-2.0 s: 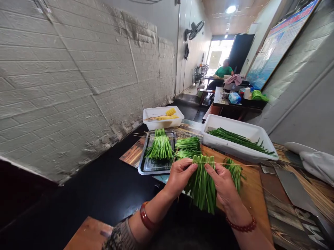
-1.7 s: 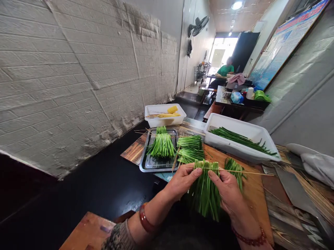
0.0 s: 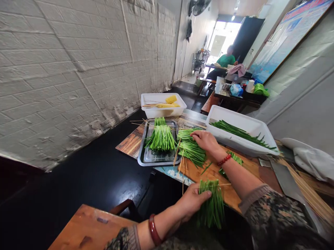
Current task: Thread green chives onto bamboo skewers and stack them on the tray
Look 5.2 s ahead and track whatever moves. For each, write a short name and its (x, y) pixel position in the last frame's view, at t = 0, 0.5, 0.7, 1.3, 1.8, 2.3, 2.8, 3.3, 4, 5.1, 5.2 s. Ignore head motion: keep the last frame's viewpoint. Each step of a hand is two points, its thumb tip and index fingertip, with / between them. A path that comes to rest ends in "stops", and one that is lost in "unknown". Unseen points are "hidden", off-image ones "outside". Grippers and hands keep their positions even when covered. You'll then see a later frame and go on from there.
skewer of green chives: (211, 201) (210, 206) (208, 206) (212, 209) (215, 194) (226, 190) (219, 168) (220, 166) stops
skewer of green chives: (188, 137) (190, 134) (190, 135) (195, 134) (231, 132) (278, 149) (286, 174) (269, 178) (227, 185) (209, 192) (209, 192)
left hand: (217, 194)/(217, 195) (214, 197)/(216, 202) (213, 196)/(210, 202) (220, 202)/(222, 201) (221, 187)/(221, 185) (231, 177)/(225, 174) (227, 154)/(220, 149) (251, 160)/(244, 144) (230, 173)/(227, 178) (218, 187)/(220, 184) (217, 187)/(220, 185)
right hand: (194, 136)/(190, 137) (178, 139)/(183, 142) (179, 140)/(182, 142) (198, 131)/(198, 138) (255, 139)/(248, 141) (324, 157)/(300, 155) (331, 177)/(306, 179) (288, 175)/(285, 186) (236, 178)/(232, 182) (230, 187)/(223, 188) (229, 187)/(223, 190)

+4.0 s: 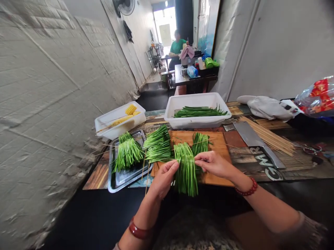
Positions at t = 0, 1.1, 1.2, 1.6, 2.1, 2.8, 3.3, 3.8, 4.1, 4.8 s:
skewer of green chives: (183, 151) (183, 151) (183, 151) (183, 151) (183, 151) (183, 151) (197, 156) (192, 164) (193, 170) (183, 182)
skewer of green chives: (187, 174) (173, 191) (173, 191) (171, 195) (164, 198) (156, 148) (158, 143) (155, 145) stops
left hand: (182, 164)/(186, 167) (172, 184)/(180, 178) (172, 184)/(180, 178) (171, 185)/(179, 179) (158, 185)/(167, 178) (160, 139)/(161, 139) (156, 133)/(153, 133) unknown
right hand: (194, 163)/(195, 167) (188, 176)/(185, 179) (187, 176)/(185, 180) (184, 178)/(183, 183) (216, 143)/(211, 143) (210, 140)/(210, 142) (223, 147)/(221, 149) (219, 151)/(217, 153) (220, 156)/(218, 159) (218, 140)/(216, 139)

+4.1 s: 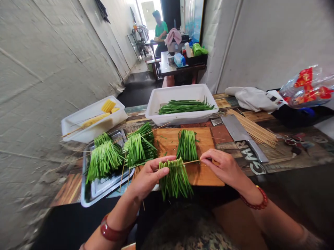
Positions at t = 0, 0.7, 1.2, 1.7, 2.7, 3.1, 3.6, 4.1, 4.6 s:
skewer of green chives: (174, 178) (165, 192) (182, 183) (192, 161) (195, 168) (192, 183) (194, 185) (194, 166) (197, 161)
small skewered bunch of chives: (187, 145) (187, 145) (177, 145) (177, 144) (172, 152) stops
left hand: (169, 169)/(174, 155) (163, 187)/(172, 183) (183, 173)/(189, 166) (190, 148)/(190, 145) (195, 157)/(195, 153) (191, 173)/(196, 167) (199, 180)/(201, 176) (140, 190)/(143, 175) (128, 172)/(129, 163)
right hand: (204, 159)/(203, 162) (204, 138)/(202, 138) (193, 145)/(191, 146) (195, 145)/(194, 149) (232, 145)/(227, 144) (234, 131)/(229, 126) (199, 175)/(197, 173) (196, 156)/(196, 152) (190, 141)/(190, 139)

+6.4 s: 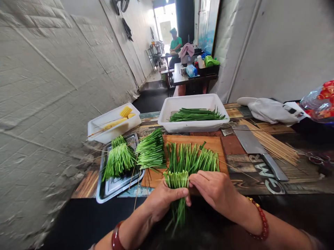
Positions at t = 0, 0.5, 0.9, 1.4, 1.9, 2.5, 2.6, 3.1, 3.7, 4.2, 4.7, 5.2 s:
skewer of green chives: (207, 162) (207, 162) (207, 162) (207, 162) (215, 173) (220, 174) (215, 175) (207, 179) (197, 197) (194, 174) (203, 176) (203, 178)
skewer of green chives: (177, 194) (183, 182) (181, 152) (182, 157) (185, 158) (190, 148) (185, 148) (178, 151) stops
small skewered bunch of chives: (182, 157) (182, 157) (182, 157) (182, 157) (192, 156) (197, 148) (191, 147) (184, 148) stops
left hand: (191, 190)/(190, 198) (191, 172)/(189, 185) (191, 146)/(188, 150) (190, 143)/(187, 138) (188, 157)/(181, 143) (184, 159)/(196, 145) (179, 156)/(193, 145) (209, 170)/(210, 158) (209, 189)/(206, 188) (197, 162)/(197, 165) (205, 175)/(201, 163) (111, 157)/(110, 163)
right hand: (194, 182)/(194, 191) (213, 174)/(204, 175) (234, 144)/(228, 143) (226, 161)/(225, 161) (235, 170)/(232, 171) (242, 180)/(239, 178) (238, 180)/(235, 177) (228, 192)/(223, 189) (218, 201)/(218, 201) (207, 166)/(209, 172) (207, 166)/(208, 165) (208, 167)/(211, 166)

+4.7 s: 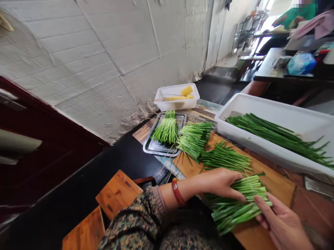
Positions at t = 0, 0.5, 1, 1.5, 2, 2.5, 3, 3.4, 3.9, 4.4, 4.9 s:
skewer of green chives: (239, 201) (236, 204) (233, 202) (239, 208) (240, 243) (233, 210) (228, 205) (231, 204) (233, 202) (228, 201) (227, 196)
skewer of green chives: (166, 130) (166, 130) (165, 130) (179, 137) (229, 169) (227, 179) (224, 182) (226, 183) (228, 183) (224, 183) (226, 180)
left hand: (247, 206)/(246, 189) (163, 122)/(160, 125) (163, 122)/(160, 122) (176, 124)/(182, 120) (241, 168)/(251, 166) (238, 183)/(255, 180) (230, 180)/(249, 175) (230, 177)/(247, 171) (221, 171)/(236, 162) (214, 176)/(234, 167) (225, 182)/(238, 176)
right hand: (253, 199)/(252, 196) (254, 201)/(256, 201) (253, 198)/(253, 195) (263, 206)/(262, 204) (259, 244)/(250, 223) (246, 211)/(244, 188) (252, 207)/(273, 212) (259, 210)/(271, 222) (269, 205)/(270, 212) (256, 199)/(251, 198) (254, 194)/(251, 197)

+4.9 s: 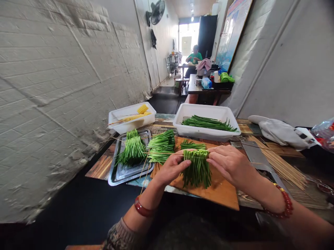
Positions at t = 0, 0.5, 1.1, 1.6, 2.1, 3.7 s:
skewer of green chives: (197, 168) (196, 170) (198, 169) (200, 171) (207, 167) hidden
skewer of green chives: (195, 164) (195, 165) (197, 165) (199, 166) (206, 163) (167, 165)
left hand: (194, 162)/(200, 155) (188, 164)/(193, 160) (190, 160)/(195, 157) (191, 157)/(194, 154) (201, 157)/(205, 154) (160, 155)/(168, 148)
right hand: (209, 160)/(210, 164) (206, 162)/(208, 164) (211, 160)/(210, 160) (215, 159)/(214, 160) (223, 156)/(220, 159) unknown

